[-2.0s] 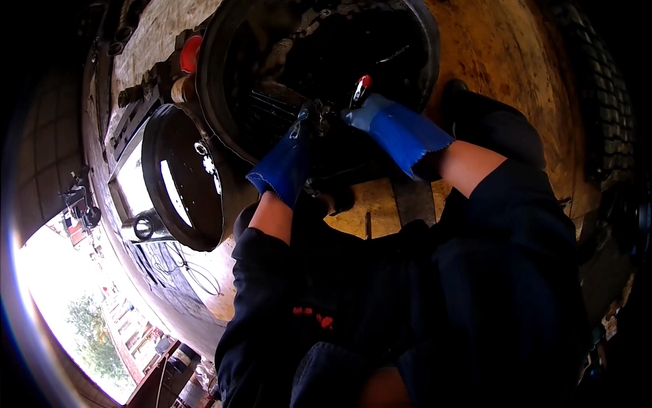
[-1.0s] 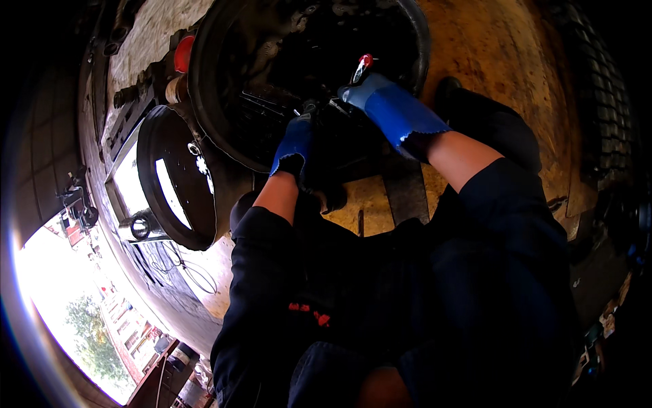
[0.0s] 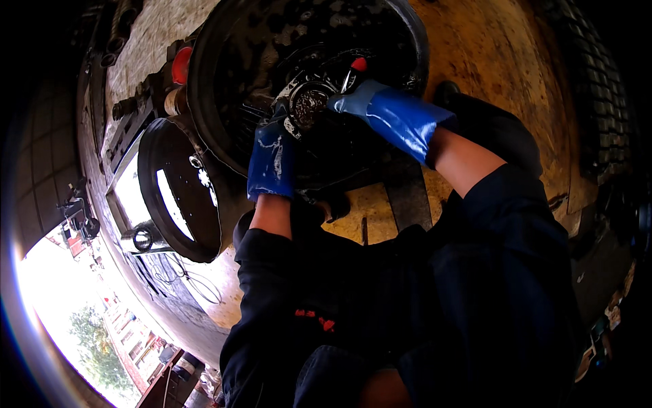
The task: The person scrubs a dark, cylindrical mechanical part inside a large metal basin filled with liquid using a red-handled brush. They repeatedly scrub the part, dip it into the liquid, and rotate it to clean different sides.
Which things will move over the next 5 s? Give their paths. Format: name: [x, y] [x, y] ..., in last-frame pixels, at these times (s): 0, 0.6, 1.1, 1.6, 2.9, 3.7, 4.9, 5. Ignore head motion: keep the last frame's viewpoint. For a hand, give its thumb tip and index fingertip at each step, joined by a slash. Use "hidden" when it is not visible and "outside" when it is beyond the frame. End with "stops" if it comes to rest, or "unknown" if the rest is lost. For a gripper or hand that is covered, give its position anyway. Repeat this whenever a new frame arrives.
red-handled brush: [345, 86] [340, 82] [334, 68] [323, 102] [324, 109] [342, 89] [340, 88] [338, 84]
dark metal bearing housing: [309, 104] [303, 113] [306, 108] [302, 118] [303, 115] [305, 110] stops
left hand: [294, 118]/[298, 104] [280, 125]/[285, 110] [292, 121]/[297, 108] [282, 124]/[287, 109] [279, 118]/[284, 111] [278, 126]/[282, 114] [278, 127]/[281, 119] [278, 130]/[283, 123]
right hand: [329, 103]/[340, 100] [324, 89]/[332, 88] [325, 71]/[333, 77] [316, 100]/[305, 86] [329, 111]/[330, 95] [333, 98]/[345, 93] [327, 103]/[344, 98] [326, 99]/[343, 97]

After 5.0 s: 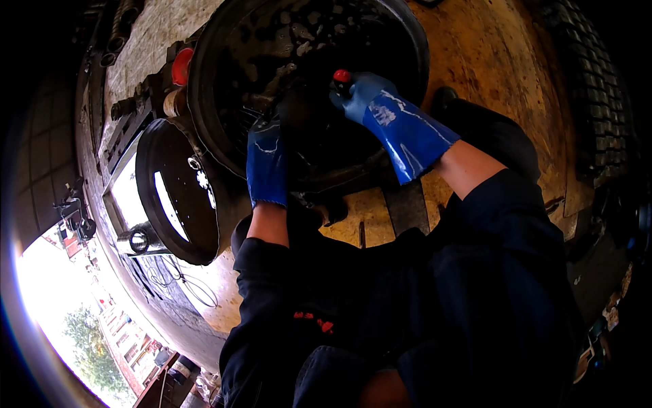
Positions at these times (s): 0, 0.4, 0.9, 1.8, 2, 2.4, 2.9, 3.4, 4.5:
red-handled brush: [340, 88] [345, 87] hidden hidden [272, 89] stops
dark metal bearing housing: [304, 112] [304, 113] [311, 118] [318, 98] [312, 99] [316, 108] [311, 108] [312, 119] [313, 122]
left hand: [279, 132]/[284, 125] [284, 127]/[292, 120] [282, 117]/[284, 108] [325, 142]/[321, 139] [325, 135]/[317, 133] [323, 145]/[320, 135] [317, 143]/[316, 138] [319, 145]/[323, 140] [321, 143]/[326, 139]
right hand: [328, 102]/[345, 100] [347, 95]/[354, 80] [331, 135]/[321, 121] [335, 133]/[348, 124] [336, 142]/[350, 131] [332, 152]/[350, 149] [331, 153]/[349, 145] [330, 154]/[344, 146] [328, 158]/[345, 149]

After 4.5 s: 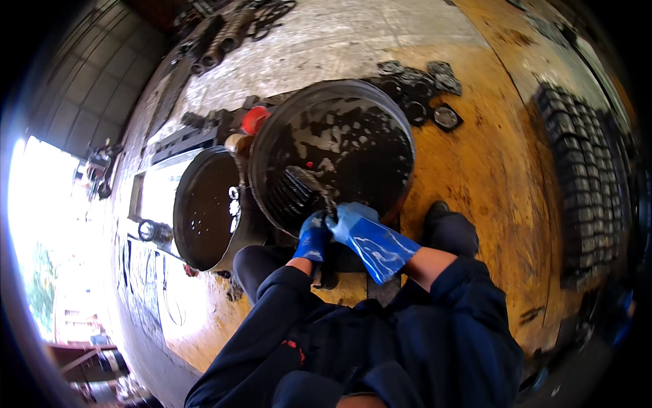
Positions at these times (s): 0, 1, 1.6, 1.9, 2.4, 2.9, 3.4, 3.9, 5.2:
red-handled brush: [310, 166] [310, 166] [310, 166] [310, 166] [310, 166] [310, 166] [330, 163] [349, 176] [343, 182]
dark metal bearing housing: [330, 207] [345, 197] [375, 176] [428, 57] [427, 93] [427, 93] [427, 93] [427, 93] hidden
dark metal bearing housing: [304, 178] [304, 178] [304, 178] [304, 178] [304, 178] [304, 178] [304, 178] [304, 178] [314, 189]
left hand: [328, 217]/[333, 215] [333, 218]/[334, 218] [335, 218]/[333, 218] [336, 218]/[332, 216] [341, 216]/[337, 217] [340, 221]/[337, 223] [345, 218]/[343, 218] [323, 192]/[310, 177] [320, 173]/[317, 162]
right hand: [327, 218]/[341, 219] [333, 216]/[349, 214] [371, 162]/[385, 167] [411, 57]/[411, 67] [357, 156]/[367, 158] [325, 170]/[322, 157] [342, 172]/[349, 165] [349, 183]/[358, 178] [349, 194]/[350, 186]

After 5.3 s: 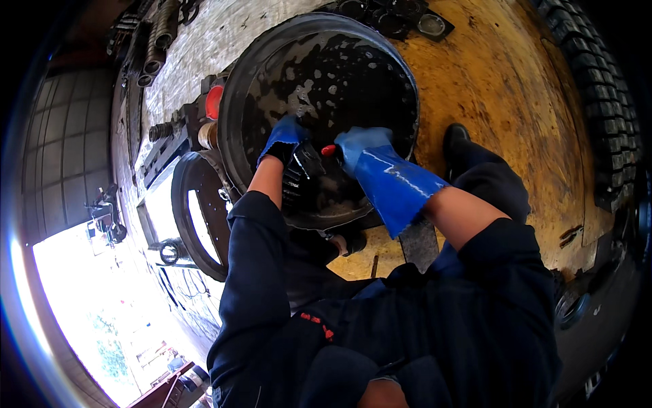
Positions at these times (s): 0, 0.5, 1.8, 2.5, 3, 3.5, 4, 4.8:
red-handled brush: [334, 153] [349, 135] [365, 119] [354, 162] [345, 145] [347, 135] [341, 121] [362, 120]
dark metal bearing housing: [308, 154] [320, 118] [321, 159] [327, 172] [323, 169] [335, 162] [322, 159] [317, 160]
left hand: [308, 133]/[300, 121] [321, 139]/[317, 136] [323, 182]/[327, 173] [313, 181]/[312, 168] [317, 183]/[314, 168] [323, 172]/[329, 162] [298, 175]/[298, 155] [297, 175]/[295, 161]
right hand: [349, 159]/[347, 150] [366, 147]/[362, 138] [356, 116]/[365, 120] [351, 169]/[368, 166] [334, 155]/[348, 157] [337, 143]/[350, 147] [335, 122]/[343, 129] [351, 123]/[362, 130]

